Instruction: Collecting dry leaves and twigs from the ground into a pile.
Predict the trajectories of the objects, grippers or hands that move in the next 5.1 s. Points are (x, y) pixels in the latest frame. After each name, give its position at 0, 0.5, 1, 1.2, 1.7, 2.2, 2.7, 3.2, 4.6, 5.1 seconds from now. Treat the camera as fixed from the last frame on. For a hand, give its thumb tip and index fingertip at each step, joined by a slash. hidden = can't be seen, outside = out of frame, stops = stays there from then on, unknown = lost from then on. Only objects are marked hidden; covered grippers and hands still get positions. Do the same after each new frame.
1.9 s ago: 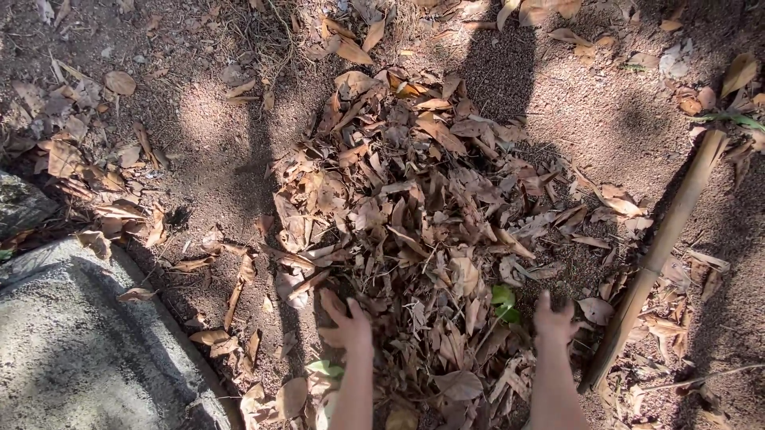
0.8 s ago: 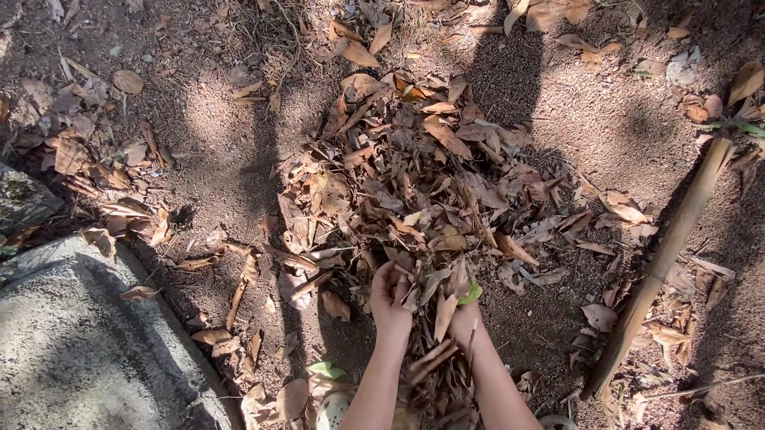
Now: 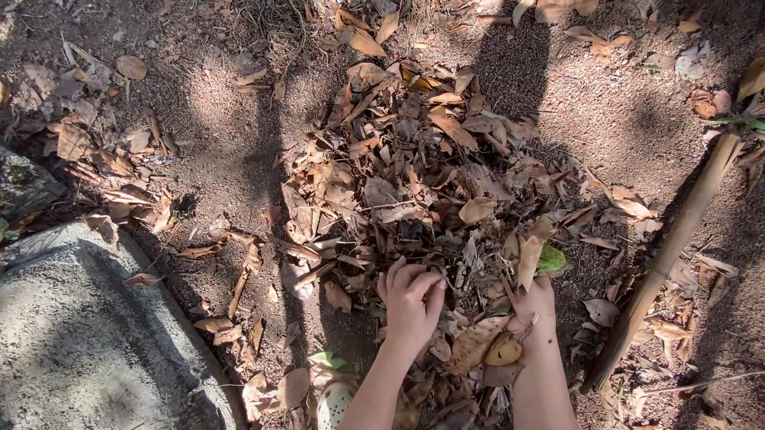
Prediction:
broad green leaf: (550, 258) (529, 256) (549, 272) (525, 281) (453, 310) (370, 273) (365, 279) stops
left hand: (443, 291)/(438, 279) (499, 334)/(481, 290) (410, 271)/(387, 240) (449, 299)/(427, 256) (428, 296)/(442, 279) (356, 270)/(345, 246) (417, 279)/(422, 259) (390, 278)/(409, 283) (447, 328)/(436, 271) (423, 315)/(422, 292)
right hand: (508, 270)/(508, 269) (493, 264)/(496, 261) (513, 261)/(520, 249) (495, 275)/(502, 260) (457, 308)/(466, 292) (535, 273)/(529, 274) (427, 276)/(425, 253) (415, 302)/(405, 278) (462, 250)/(465, 212) (428, 289)/(436, 245)

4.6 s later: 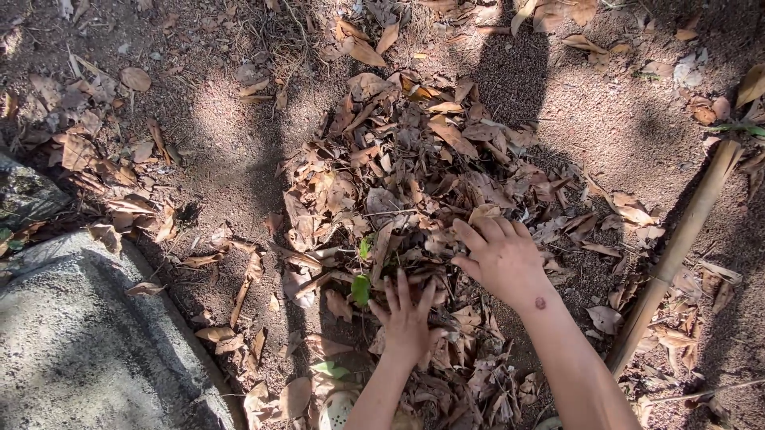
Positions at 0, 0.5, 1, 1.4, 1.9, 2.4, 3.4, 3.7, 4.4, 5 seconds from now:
pile of dry brown leaves: (430, 236) (432, 235) (429, 237) (428, 241) (427, 226) (417, 214) (418, 212) (420, 219) (427, 209) (422, 198)
broad green leaf: (360, 289) (360, 289) (353, 285) (371, 269) (383, 260) (394, 250) (466, 229) (466, 232) (421, 192) hidden
tan oval dry leaf: (483, 215) hidden hidden hidden hidden (510, 268) (490, 218) (498, 235) hidden hidden
left hand: (443, 336)/(431, 279) (419, 322)/(418, 299) (409, 296)/(395, 279) (394, 281)/(357, 262) (419, 273)/(410, 250) (405, 261)/(402, 247) (384, 274)/(369, 259) (381, 311)/(355, 311) (367, 271)/(347, 250) (413, 268)/(399, 238)
right hand: (457, 258)/(460, 220) (423, 296)/(432, 253) (525, 244)/(548, 228) (469, 276)/(502, 258) (459, 271)/(462, 244) (523, 267)/(524, 252) (524, 261)/(531, 231) (504, 301)/(531, 307) (544, 257)/(518, 230) (469, 251)/(453, 235)

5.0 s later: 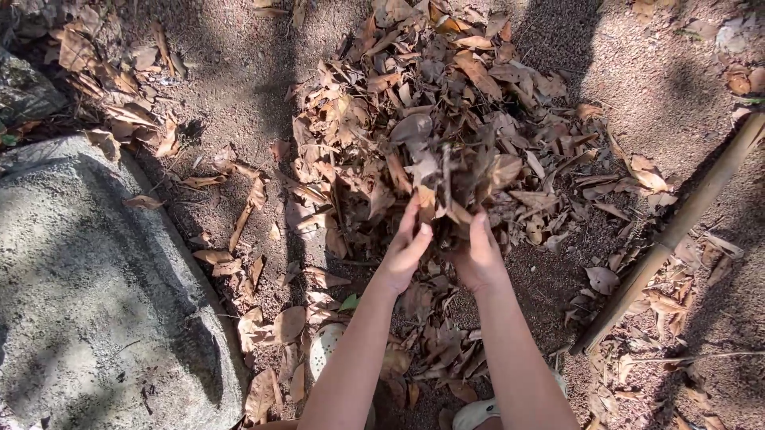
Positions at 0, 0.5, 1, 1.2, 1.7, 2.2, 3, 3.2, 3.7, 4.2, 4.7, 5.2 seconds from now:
pile of dry brown leaves: (440, 155) (434, 151) (434, 151) (434, 151) (434, 151) (434, 151) (432, 165) (438, 170) (427, 173) (434, 170) stops
left hand: (427, 223)/(413, 192) (418, 171)/(391, 117) (257, 152)/(292, 111) (280, 236)/(267, 81) (415, 176)/(418, 141) (370, 205)/(373, 157) (381, 215)/(342, 198) (413, 217)/(387, 205) (428, 220)/(417, 203) (356, 219)/(327, 207) (423, 230)/(393, 226) (449, 234)/(452, 237)
right hand: (487, 211)/(468, 196) (489, 129)/(541, 62) (508, 172)/(514, 121) (515, 171)/(522, 123) (530, 213)/(543, 161) (395, 237)/(389, 178) (501, 210)/(535, 195) (468, 220)/(498, 207) (481, 203)/(436, 191) (541, 208)/(554, 209) (451, 232)/(474, 214) (459, 243)/(471, 218)

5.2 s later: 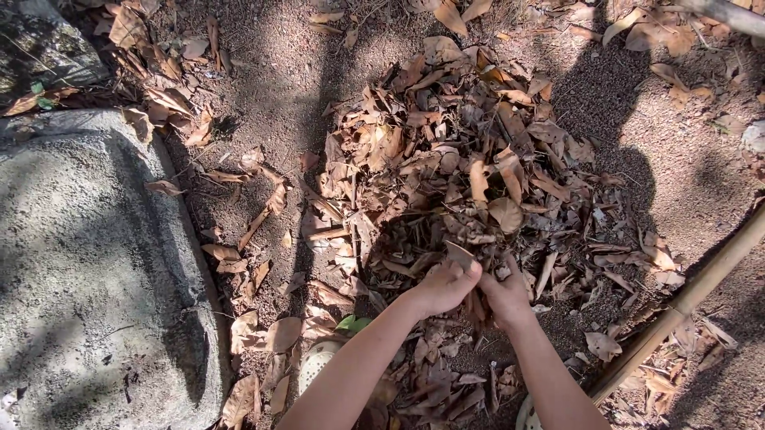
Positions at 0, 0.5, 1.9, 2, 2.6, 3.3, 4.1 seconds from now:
pile of dry brown leaves: (464, 201) (474, 198) (464, 202) (463, 203) (480, 197) (494, 208) (495, 230)
thin dark twig: hidden hidden hidden hidden (507, 259) (520, 277) (529, 288)
small bunch of pale twigs: hidden hidden hidden hidden hidden (524, 219) (463, 236)
left hand: (473, 264)/(469, 267) (389, 209)/(374, 194) (416, 228)/(389, 224) (439, 232)/(413, 225) (495, 283)/(491, 256) (463, 247)/(455, 238) (439, 189)/(438, 195)
right hand: (477, 274)/(490, 252) (609, 266)/(599, 257) (542, 270)/(557, 257) (531, 271)/(543, 259) (501, 280)/(509, 263) (515, 291)/(516, 273) (519, 300)/(524, 282)

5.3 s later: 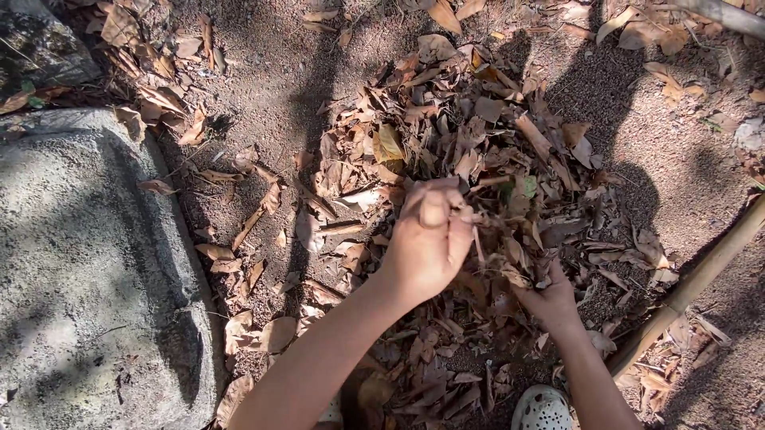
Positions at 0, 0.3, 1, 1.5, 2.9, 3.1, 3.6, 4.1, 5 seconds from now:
pile of dry brown leaves: (478, 215) (464, 213) (464, 213) (461, 209) (464, 222) (460, 236) (479, 236) stops
thin dark twig: hidden hidden (606, 208) (485, 252) (527, 292) (470, 255) (585, 205) (614, 240) (597, 237)
small bunch of pale twigs: (473, 229) (450, 231) hidden hidden hidden hidden hidden hidden hidden
left hand: (466, 207)/(460, 206) (418, 174)/(422, 179) (396, 201)/(370, 198) (395, 224)/(371, 224) (424, 255)/(387, 230) (451, 278)/(411, 255) (477, 262)/(449, 224) (439, 232)/(384, 195) (483, 262)/(475, 242)
right hand: (512, 282)/(525, 252) (479, 305)/(487, 267) (598, 239)/(609, 225) (532, 286)/(523, 263) (519, 317)/(521, 307) (467, 318)/(474, 300) (539, 279)/(536, 259) (582, 277)/(581, 278) (568, 289)/(564, 290)

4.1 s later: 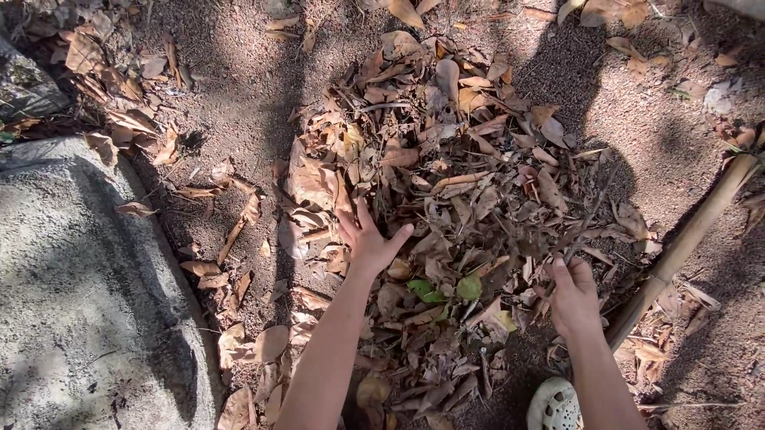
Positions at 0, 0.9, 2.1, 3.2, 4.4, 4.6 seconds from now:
pile of dry brown leaves: (454, 227) (457, 226) (454, 220) (449, 233) (429, 201) (432, 205)
thin dark twig: (586, 221) (570, 219) (582, 213) hidden (479, 211) (579, 219)
left hand: (414, 230)/(357, 198) (458, 256)/(450, 236) (382, 216)/(350, 203) (447, 263)/(458, 261) (394, 219)/(377, 233) (386, 218)/(350, 217)
right hand: (558, 260)/(557, 261) (547, 273)/(544, 274) (596, 269)/(594, 258) (491, 321)/(487, 274) (490, 274)/(487, 260) (581, 266)/(581, 255)

